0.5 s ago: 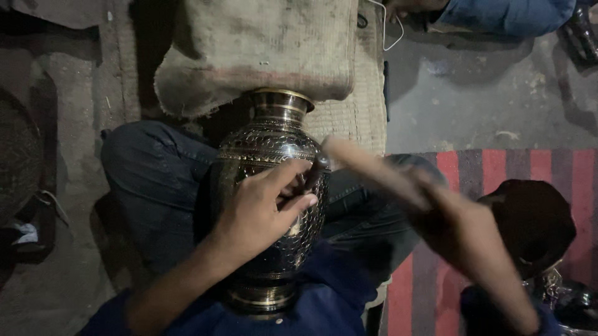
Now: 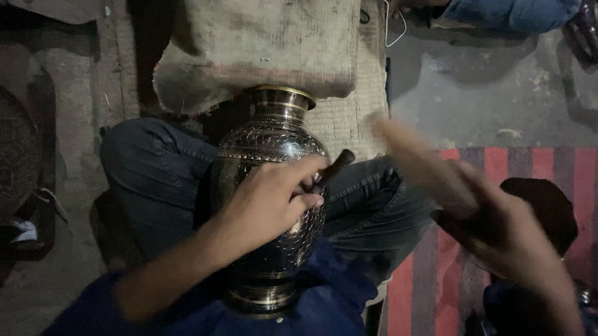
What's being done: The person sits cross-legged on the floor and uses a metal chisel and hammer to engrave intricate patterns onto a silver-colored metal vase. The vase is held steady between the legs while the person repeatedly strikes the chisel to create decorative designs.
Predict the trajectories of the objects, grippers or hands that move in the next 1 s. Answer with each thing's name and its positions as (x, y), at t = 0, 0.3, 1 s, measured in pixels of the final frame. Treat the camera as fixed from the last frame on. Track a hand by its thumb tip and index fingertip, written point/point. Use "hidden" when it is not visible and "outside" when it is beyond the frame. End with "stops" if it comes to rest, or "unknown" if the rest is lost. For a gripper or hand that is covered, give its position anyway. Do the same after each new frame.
dark metal chisel: (329, 171) (347, 180) (359, 228)
wooden striking stick: (428, 168) (409, 191) (389, 269)
left hand: (323, 200)/(331, 169) (327, 207)/(345, 176) (325, 233)/(356, 223)
right hand: (442, 223)/(452, 169) (424, 241)/(442, 192) (365, 297)/(398, 269)

